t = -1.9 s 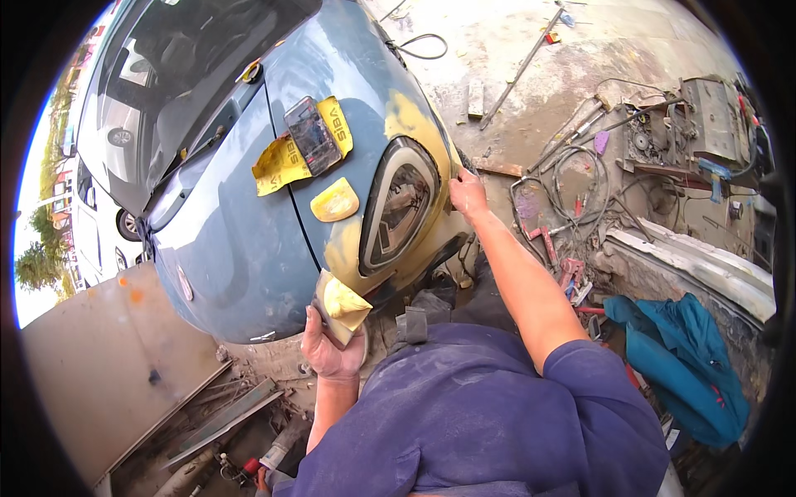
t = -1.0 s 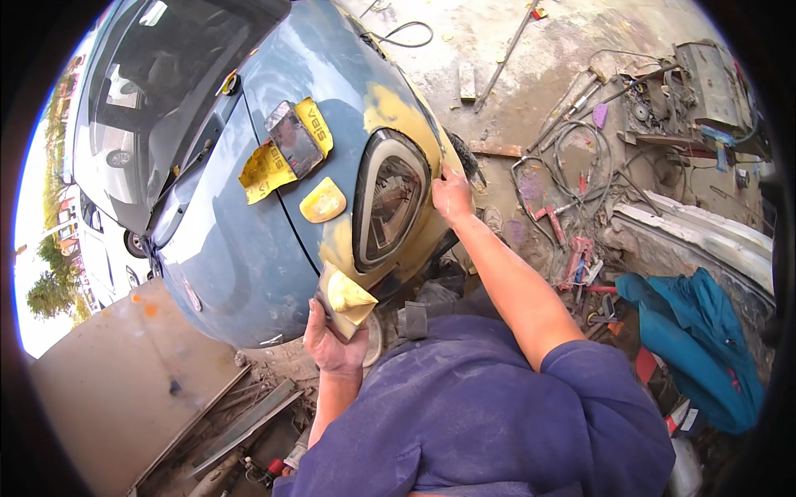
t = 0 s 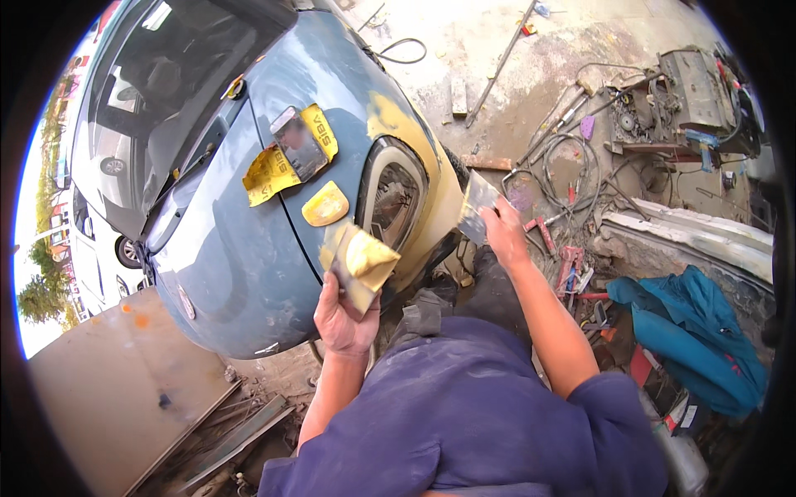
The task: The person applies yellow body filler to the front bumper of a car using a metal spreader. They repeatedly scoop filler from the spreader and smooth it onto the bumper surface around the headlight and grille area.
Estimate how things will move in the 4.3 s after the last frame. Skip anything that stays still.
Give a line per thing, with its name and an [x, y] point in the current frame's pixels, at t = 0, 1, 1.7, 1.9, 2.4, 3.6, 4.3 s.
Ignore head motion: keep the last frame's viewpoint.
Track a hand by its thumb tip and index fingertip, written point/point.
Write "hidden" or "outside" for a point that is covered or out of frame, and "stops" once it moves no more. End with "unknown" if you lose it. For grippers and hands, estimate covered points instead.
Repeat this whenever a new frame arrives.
metal spreader loaded with yellow filler: [362, 266] [330, 254] [330, 282] [326, 283] [327, 283] [324, 291] [323, 290]
thin gray metal spreader: [478, 207] [459, 242] [440, 192] [434, 191] [449, 199] [438, 212] [443, 223]
left hand: [323, 273]/[338, 256] [292, 271]/[311, 247] [297, 292]/[311, 274] [291, 293]/[309, 272] [292, 294]/[310, 273] [291, 301]/[306, 282] [289, 300]/[306, 281]
right hand: [484, 208]/[480, 197] [465, 236]/[457, 223] [442, 194]/[442, 185] [433, 194]/[437, 180] [450, 200]/[449, 191] [436, 215]/[439, 201] [440, 226]/[446, 213]

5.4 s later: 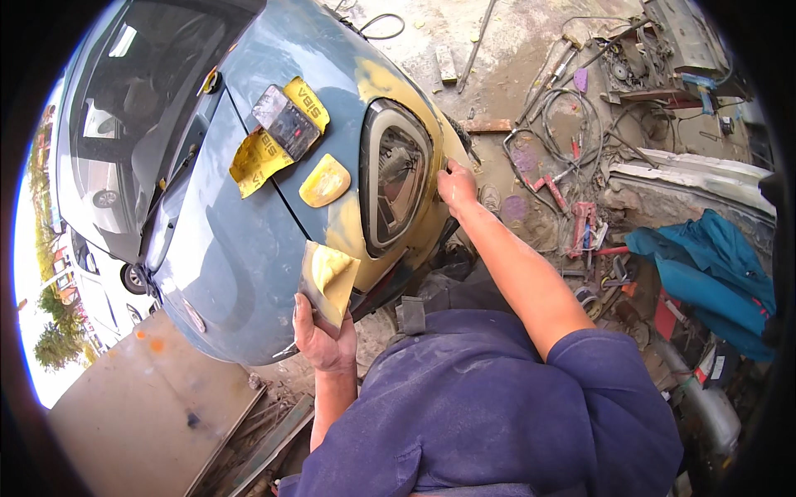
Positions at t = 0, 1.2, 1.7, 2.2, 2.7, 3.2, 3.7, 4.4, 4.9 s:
metal spreader loaded with yellow filler: [328, 282] [331, 281] [330, 288] [333, 286] [327, 290] [323, 290] [330, 290] [332, 297] [365, 289]
thin gray metal spreader: [444, 170] [427, 203] [444, 199] [450, 199] [440, 200] [434, 220] [420, 228] [424, 215] [475, 238]
left hand: [293, 298]/[307, 276] [296, 297]/[311, 275] [294, 301]/[310, 279] [296, 301]/[312, 279] [293, 304]/[307, 282] [288, 305]/[303, 283] [295, 302]/[309, 284] [297, 312]/[312, 290] [322, 301]/[340, 280]
right hand: [442, 172]/[440, 158] [419, 212]/[430, 190] [439, 204]/[439, 193] [443, 205]/[443, 197] [442, 198]/[439, 193] [429, 223]/[433, 215] [417, 238]/[419, 213] [417, 226]/[418, 207] [484, 246]/[479, 227]

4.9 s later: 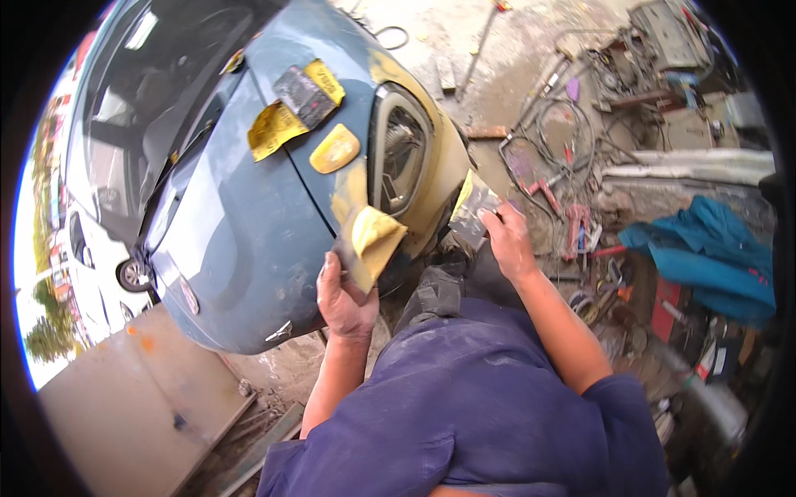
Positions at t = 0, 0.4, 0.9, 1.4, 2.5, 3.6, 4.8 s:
metal spreader loaded with yellow filler: [368, 246] [408, 231] [342, 247] [307, 270] [302, 257] [305, 259] [298, 264]
thin gray metal spreader: [474, 210] [467, 224] [465, 247] [427, 220] [432, 231] [408, 226] [427, 203]
left hand: [325, 255]/[344, 237] [366, 247]/[390, 222] [308, 264]/[323, 243] [272, 280]/[288, 264] [268, 261]/[284, 249] [270, 259]/[291, 249] [264, 265]/[283, 255]
right hand: [482, 217]/[477, 201] [471, 258]/[442, 240] [470, 243]/[457, 232] [427, 219]/[426, 221] [431, 233]/[430, 231] [410, 236]/[416, 216] [424, 203]/[426, 205]

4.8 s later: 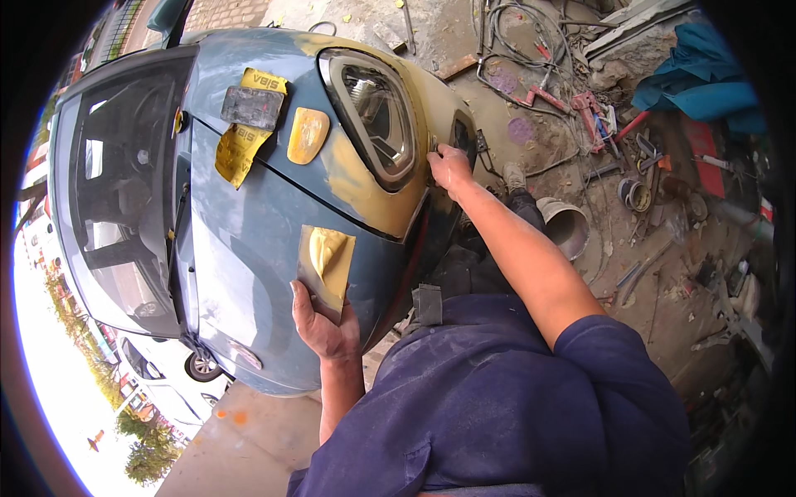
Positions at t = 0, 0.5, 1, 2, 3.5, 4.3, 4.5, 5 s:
metal spreader loaded with yellow filler: [325, 267] [326, 264] [326, 269] [335, 266] [484, 204] [494, 145] [492, 149] [481, 144]
thin gray metal spreader: [434, 152] [451, 154] [432, 155] [438, 161] [515, 174] [494, 110] [499, 101] [518, 110]
left hand: [289, 285]/[306, 265] [290, 282]/[307, 263] [290, 288]/[306, 268] [297, 284]/[314, 263] [455, 227]/[460, 203] [478, 165]/[479, 151] [477, 165]/[477, 152] [466, 162]/[468, 145]
right hand: [430, 153]/[434, 154] [451, 153]/[450, 160] [428, 158]/[430, 162] [439, 157]/[441, 163] [535, 171]/[500, 160] [496, 102]/[488, 100] [502, 92]/[493, 89] [525, 116]/[515, 107]

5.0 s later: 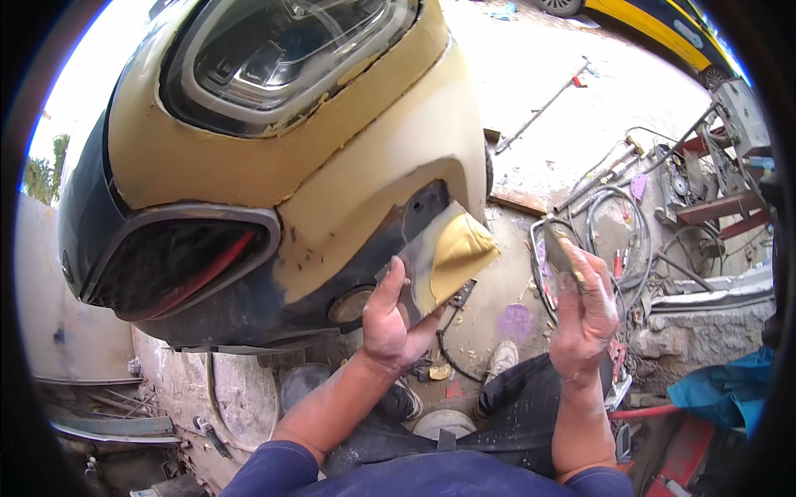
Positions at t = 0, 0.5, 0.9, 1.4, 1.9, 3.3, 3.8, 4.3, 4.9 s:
metal spreader loaded with yellow filler: [445, 258] [461, 279] [469, 297] [393, 288] [390, 285] [446, 408] [429, 419] [439, 431] [375, 279]
thin gray metal spreader: [561, 257] [571, 275] [441, 213] [373, 184] [364, 190] [465, 305] [451, 324] [471, 342] [323, 215]
yellow plastic spreader: outside outside outside outside hidden [367, 208] [337, 202] [361, 218] [545, 283]
left hand: [390, 258]/[426, 240] [397, 276]/[438, 258] [395, 288]/[434, 273] [349, 295]/[355, 267] [328, 283]/[342, 258] [381, 393]/[452, 373] [365, 402]/[447, 381] [369, 412]/[449, 390] [301, 302]/[336, 257]
right hand: [562, 279]/[562, 248] [584, 289]/[578, 257] [501, 199]/[447, 190] outside unknown

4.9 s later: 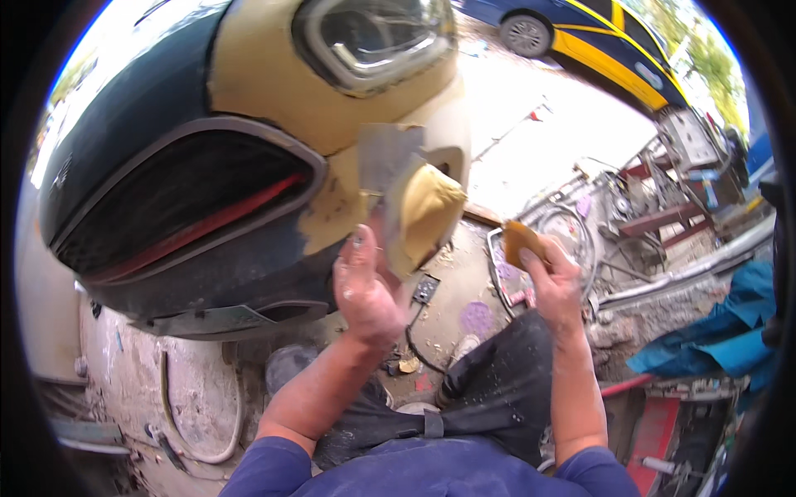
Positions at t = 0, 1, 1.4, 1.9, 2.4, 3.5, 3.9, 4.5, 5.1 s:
metal spreader loaded with yellow filler: [420, 211] [356, 194] [403, 212] [405, 214] [244, 211] [225, 209] [227, 208] [230, 206] [233, 203]
thin gray metal spreader: [388, 159] [317, 137] [373, 153] [382, 152] [166, 182] [159, 190] [160, 187] [163, 183] [165, 177]
yellow plastic spreader: [522, 245] [419, 277] [491, 238] [443, 233] [412, 155] [372, 111] [345, 122] [396, 102] [474, 76]
left hand: [356, 226]/[384, 197] [297, 223]/[327, 181] [347, 221]/[370, 198] [353, 230]/[378, 215] [218, 280]/[203, 232] [233, 256]/[192, 253] [234, 256]/[193, 251] [211, 263]/[200, 228] [194, 267]/[199, 213]
right hand: [528, 250]/[522, 236] [428, 273]/[424, 260] [497, 248]/[494, 226] [461, 259]/[433, 239] [425, 194]/[392, 186] [401, 143]/[371, 144] [379, 155]/[348, 157] [419, 133]/[388, 134] [487, 94]/[462, 88]

